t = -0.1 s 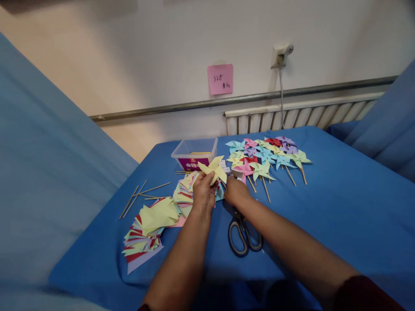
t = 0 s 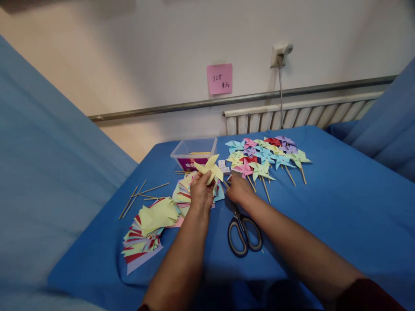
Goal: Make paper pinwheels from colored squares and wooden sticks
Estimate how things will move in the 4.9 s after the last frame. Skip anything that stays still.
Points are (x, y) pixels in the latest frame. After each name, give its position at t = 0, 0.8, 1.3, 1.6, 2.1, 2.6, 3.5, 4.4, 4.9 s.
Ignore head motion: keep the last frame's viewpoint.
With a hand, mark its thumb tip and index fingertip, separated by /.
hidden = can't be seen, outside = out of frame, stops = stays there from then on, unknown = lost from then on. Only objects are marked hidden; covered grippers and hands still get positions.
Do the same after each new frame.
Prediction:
yellow paper pinwheel: (209, 169) (214, 169) (215, 170) (211, 169) (227, 174) (233, 174) (237, 176) stops
wooden pinwheel stick: hidden (224, 198) (229, 204) (234, 204) (239, 197) (238, 199) (234, 200) (235, 197) (236, 196)
left hand: (213, 172)/(208, 171) (217, 171)/(213, 170) (219, 173)/(214, 173) (215, 172)/(210, 172) (229, 179)/(225, 176) (232, 180)/(228, 179) (233, 181)/(230, 180) stops
right hand: (232, 189)/(230, 184) (225, 206)/(226, 205) (223, 199)/(222, 198) (228, 192)/(230, 198) (236, 184)/(235, 188) (234, 185)/(235, 189) stops

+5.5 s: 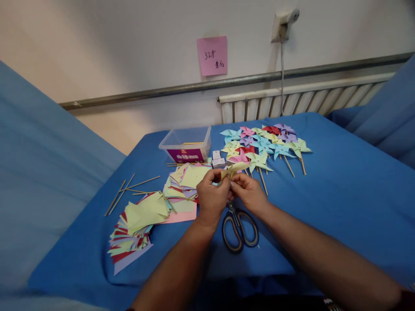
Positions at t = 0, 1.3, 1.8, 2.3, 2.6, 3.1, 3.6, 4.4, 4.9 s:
left hand: (228, 177)/(227, 174) (225, 177)/(226, 174) (225, 178)/(226, 174) (226, 177)/(226, 174) (226, 177)/(227, 174) (227, 180)/(229, 176) (230, 176)/(228, 170) (216, 167)/(215, 161) (229, 172)/(227, 172)

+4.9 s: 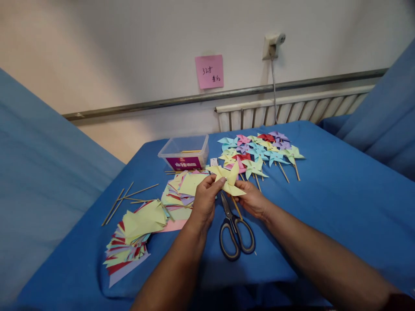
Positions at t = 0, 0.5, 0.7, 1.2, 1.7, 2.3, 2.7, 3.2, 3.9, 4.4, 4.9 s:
wooden pinwheel stick: (235, 203) (230, 204) (228, 206) (233, 211) (231, 212) (231, 212) (231, 208) (231, 211) (234, 211) (235, 210) (231, 212)
left hand: (226, 179)/(224, 179) (226, 181)/(224, 179) (226, 181)/(224, 179) (231, 186)/(228, 181) (234, 187)/(229, 187) (233, 186)/(229, 185) (228, 184)/(225, 182) (229, 185)/(229, 179) (226, 181)/(230, 183) (229, 183)/(231, 187) (234, 185)/(230, 190)
right hand: (226, 191)/(225, 189) (228, 186)/(226, 189) (231, 184)/(228, 182) (235, 179)/(234, 182) (238, 178)/(231, 171) (233, 183)/(229, 175) (227, 193)/(228, 171) (227, 191)/(231, 169) (232, 183)/(231, 178) (233, 181)/(232, 176) (231, 184)/(232, 178)

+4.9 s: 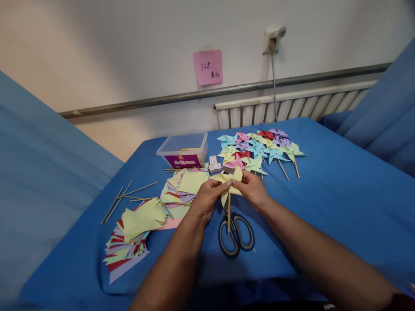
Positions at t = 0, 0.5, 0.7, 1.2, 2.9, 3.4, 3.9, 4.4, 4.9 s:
yellow paper pinwheel: (229, 183) (222, 180) (218, 176) (217, 176) (269, 162) stops
wooden pinwheel stick: (229, 210) (225, 203) (224, 200) (223, 200) (274, 181) stops
bunch of wooden sticks: (123, 197) (123, 197) (123, 197) (123, 197) (123, 197) (120, 197) (117, 198) (145, 191) (166, 175)
left hand: (232, 183)/(229, 187) (224, 178)/(221, 178) (220, 176)/(217, 176) (218, 175)/(214, 177) (239, 192)/(237, 189) unknown
right hand: (229, 182)/(231, 176) (237, 173)/(229, 183) (220, 195)/(224, 193) (216, 198)/(223, 194) (272, 175)/(276, 184) (240, 196)/(244, 201) (239, 199)/(244, 204) stops

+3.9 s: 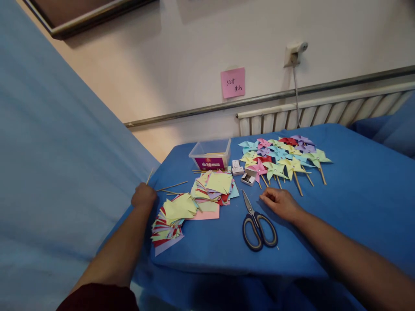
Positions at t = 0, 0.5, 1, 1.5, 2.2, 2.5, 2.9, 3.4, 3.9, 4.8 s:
bunch of wooden sticks: (159, 187) (180, 184) (199, 170) (227, 166) (231, 167) stops
thin wooden stick: (206, 200) (206, 200) (206, 200) (206, 200) (208, 199) (209, 197) (224, 168) hidden hidden hidden
yellow paper square: (219, 182) (219, 182) (219, 182) (219, 182) (219, 182) (219, 182) (219, 182) (231, 176) (212, 180) (215, 169)
left hand: (157, 192)/(154, 189) (172, 193)/(174, 190) (193, 176)/(192, 177) (220, 170)/(215, 169) (203, 206)/(203, 211) (207, 201)/(206, 205) (222, 166)/(222, 167) (226, 187)/(226, 185) (210, 191)/(211, 191) (203, 175)/(202, 175)

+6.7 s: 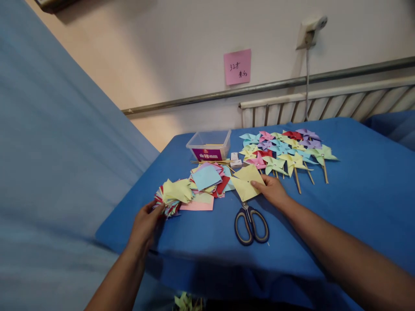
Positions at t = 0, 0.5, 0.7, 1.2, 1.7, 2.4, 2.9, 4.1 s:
yellow paper square: (248, 182) (245, 187) (243, 188) (242, 189) (243, 189) (242, 191) (241, 190) (254, 170)
stack of cut colored papers: (173, 195) (173, 194) (174, 190) (175, 195) (173, 197) (161, 163) hidden (206, 173)
left hand: (168, 203)/(164, 199) (153, 196)/(145, 196) (169, 189)/(158, 186) (180, 194)/(171, 195) (177, 199)/(173, 196) (160, 165)/(161, 161) unknown
right hand: (251, 183)/(249, 182) (249, 186)/(246, 186) (247, 187)/(246, 189) (247, 189)/(248, 192) (247, 190)/(247, 192) (247, 191)/(247, 193) (247, 190)/(248, 195) (260, 169)/(255, 169)

